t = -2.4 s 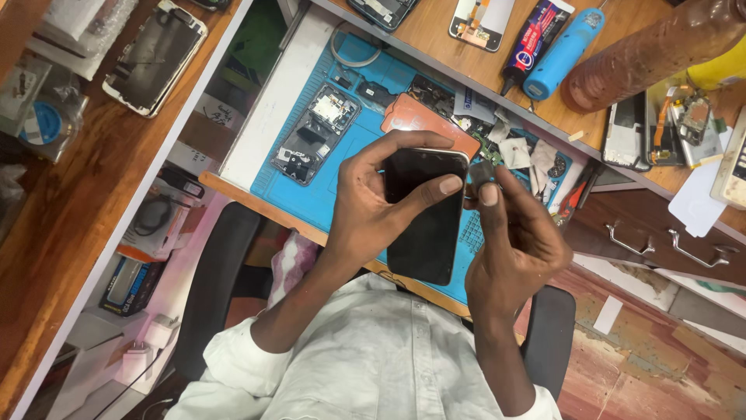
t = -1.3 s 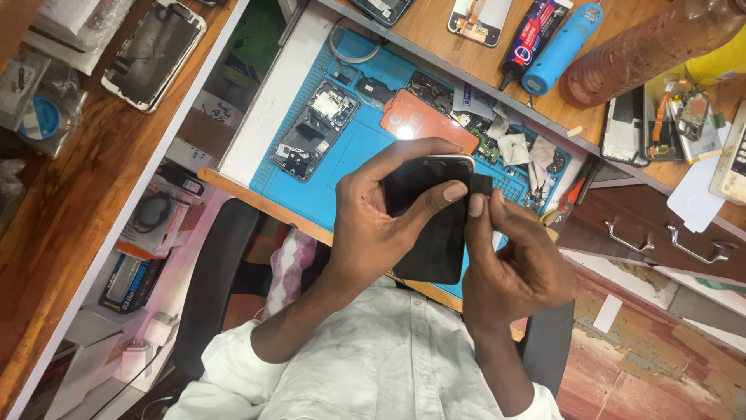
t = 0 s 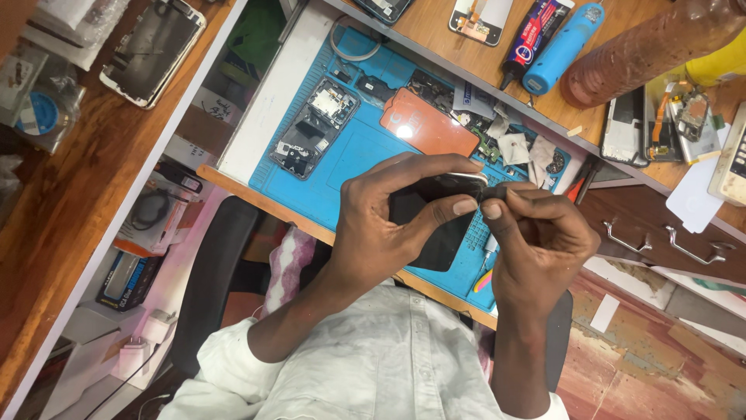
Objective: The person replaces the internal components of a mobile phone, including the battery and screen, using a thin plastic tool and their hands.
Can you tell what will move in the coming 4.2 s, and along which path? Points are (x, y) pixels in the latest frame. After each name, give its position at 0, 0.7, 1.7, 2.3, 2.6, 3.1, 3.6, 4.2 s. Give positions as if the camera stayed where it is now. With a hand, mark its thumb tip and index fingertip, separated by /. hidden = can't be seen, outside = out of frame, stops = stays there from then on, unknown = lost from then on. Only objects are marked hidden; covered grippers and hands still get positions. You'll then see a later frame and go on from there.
black smartphone with silver edge: (436, 222) (434, 207) (421, 195) (420, 194) (419, 197) (416, 195) (418, 188) (425, 191)
small dark pry tool: (492, 192) (483, 199) (452, 193) (447, 188) hidden hidden hidden hidden
left hand: (471, 204)/(469, 167) (467, 214)/(470, 177) (443, 200)/(450, 179) (442, 203)/(448, 171) (447, 221)/(451, 170) (439, 209)/(427, 175) (441, 209)/(437, 168) (448, 207)/(443, 159)
right hand: (489, 203)/(506, 207) (487, 209)/(501, 210) (456, 196)/(462, 187) (455, 192)/(459, 179) (451, 188)/(450, 174) (441, 192)/(445, 178) (443, 194)/(455, 176) (450, 193)/(458, 183)

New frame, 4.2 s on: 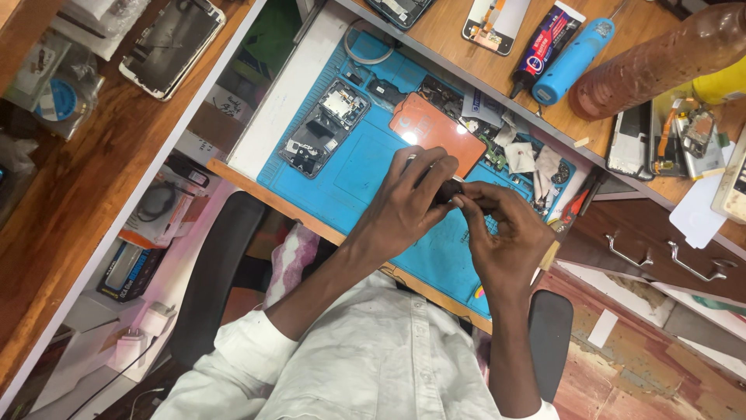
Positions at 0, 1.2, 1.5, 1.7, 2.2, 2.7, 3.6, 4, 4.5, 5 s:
black smartphone with silver edge: (436, 192) (435, 194) (435, 195) (425, 188) (427, 191) (431, 193) (429, 192) (428, 192) (420, 194) (417, 194)
left hand: (457, 209)/(456, 161) (444, 213)/(452, 170) (444, 214)/(451, 172) (432, 204)/(440, 162) (442, 212)/(452, 176) (441, 218)/(443, 184) (442, 213)/(448, 180) (447, 210)/(445, 177) (441, 206)/(434, 172) (438, 201)/(424, 169)
right hand: (461, 195)/(470, 186) (454, 207)/(465, 196) (455, 207)/(466, 195) (443, 200)/(456, 191) (448, 205)/(463, 197) (448, 206)/(462, 197) (451, 204)/(461, 198) (552, 201)/(564, 194) (594, 213)/(599, 208) (728, 229)/(719, 235)

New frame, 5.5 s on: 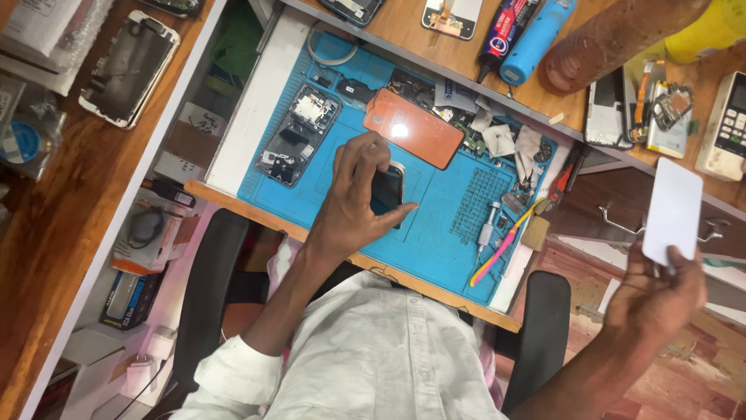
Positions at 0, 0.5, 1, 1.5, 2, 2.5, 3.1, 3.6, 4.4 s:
black smartphone with silver edge: (387, 191) (393, 192) (400, 195) (402, 194) (399, 193) (401, 200) (394, 200) stops
thin white plastic sheet: (673, 212) (522, 204) (445, 195) (449, 197) (447, 198) (451, 204) (423, 198) (421, 197) (410, 198)
left hand: (414, 210)/(389, 152) (416, 214)/(398, 160) (418, 222)/(409, 169) (418, 222)/(411, 168) (416, 216)/(391, 154) (411, 201)/(407, 176) (409, 201)/(406, 176) (412, 202)/(407, 174) (410, 204)/(408, 170)
right hand: (675, 254)/(676, 232) (529, 224)/(546, 212) (462, 211)/(475, 196) (463, 212)/(475, 200) (457, 211)/(475, 200) (452, 197)/(470, 186) (436, 193)/(457, 194) (439, 188)/(457, 192) (432, 192)/(451, 204)

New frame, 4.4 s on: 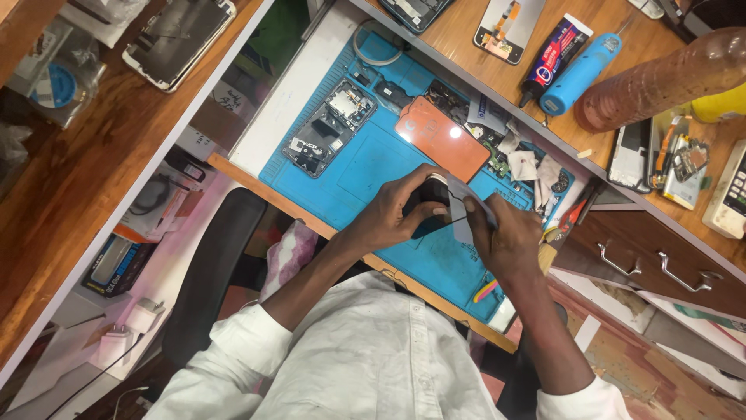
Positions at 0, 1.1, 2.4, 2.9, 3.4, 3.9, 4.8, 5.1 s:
black smartphone with silver edge: (429, 204) (420, 211) (417, 212) (418, 209) (418, 211) (419, 212) (408, 212) (408, 212)
thin white plastic sheet: (465, 205) (449, 197) (453, 202) (451, 207) (450, 208) (453, 210) (439, 195) (435, 192)
left hand: (444, 211)/(447, 177) (420, 171)/(426, 162) (395, 184)/(399, 175) (391, 187)/(397, 184) (404, 190)/(398, 185) (397, 193)/(396, 191) (379, 197)/(381, 204) (380, 200)/(377, 209)
right hand: (467, 202)/(484, 217) (443, 200)/(469, 196) (460, 222)/(470, 219) (455, 223)/(460, 220) (451, 228)/(453, 222) (453, 222)/(451, 222) (462, 213)/(470, 204) (462, 208)/(465, 195)

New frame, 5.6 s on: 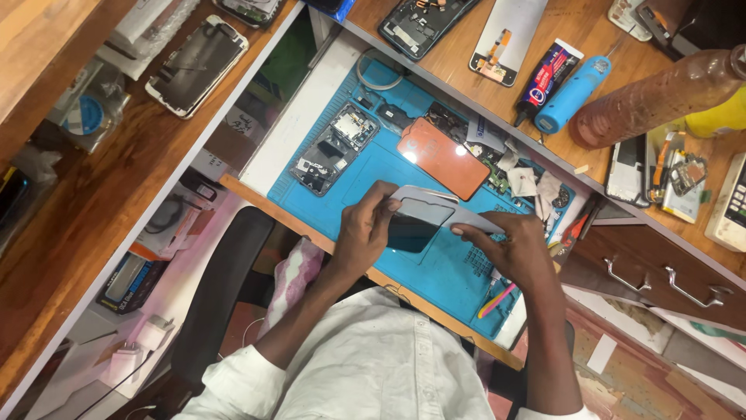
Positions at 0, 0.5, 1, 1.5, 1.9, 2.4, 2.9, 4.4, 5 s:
black smartphone with silver edge: (417, 223) (442, 213) (444, 205) (433, 218) (446, 221) (440, 209) (432, 207) (428, 219) (428, 217)
thin white plastic sheet: (446, 210) (469, 216) (466, 212) (458, 222) (464, 228) (460, 216) (464, 218) (447, 213) (449, 209)
left hand: (397, 200)/(396, 200) (418, 197)/(422, 192) (429, 210)/(425, 206) (410, 222)/(412, 208) (422, 227)/(424, 222) (421, 217)/(422, 212) (425, 210)/(429, 202) (395, 208)/(389, 204) (397, 204)/(394, 199)
right hand: (457, 232)/(463, 224) (475, 231)/(482, 219) (481, 222)/(469, 213) (473, 223)/(462, 212) (472, 225)/(466, 219) (467, 221)/(457, 217) (453, 217)/(449, 211) (461, 222)/(462, 224) (457, 218)/(454, 221)

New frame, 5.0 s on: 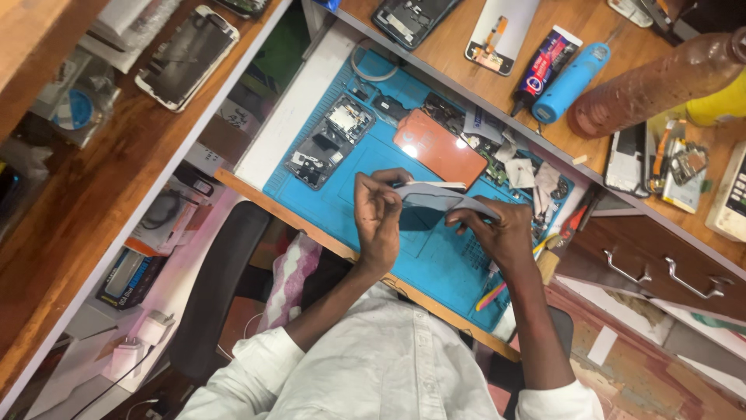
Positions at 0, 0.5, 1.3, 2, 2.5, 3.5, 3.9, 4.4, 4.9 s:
thin white plastic sheet: (446, 199) (443, 196) (438, 216) (435, 212) (430, 211) (439, 209) (445, 210) (441, 202) (446, 191)
left hand: (393, 194)/(390, 190) (390, 197)/(386, 195) (386, 213)/(392, 218) (377, 214)/(383, 215) (375, 223)/(386, 211) (392, 222)/(398, 214) (401, 222)/(401, 222) (398, 208)/(399, 205) (377, 166)/(421, 172)
right hand: (455, 209)/(451, 211) (460, 207)/(457, 205) (467, 223)/(466, 215) (464, 217)/(461, 207) (461, 216)/(461, 200) (471, 209)/(457, 201) (470, 210)/(458, 202) (473, 213)/(453, 204) (453, 212)/(460, 196)

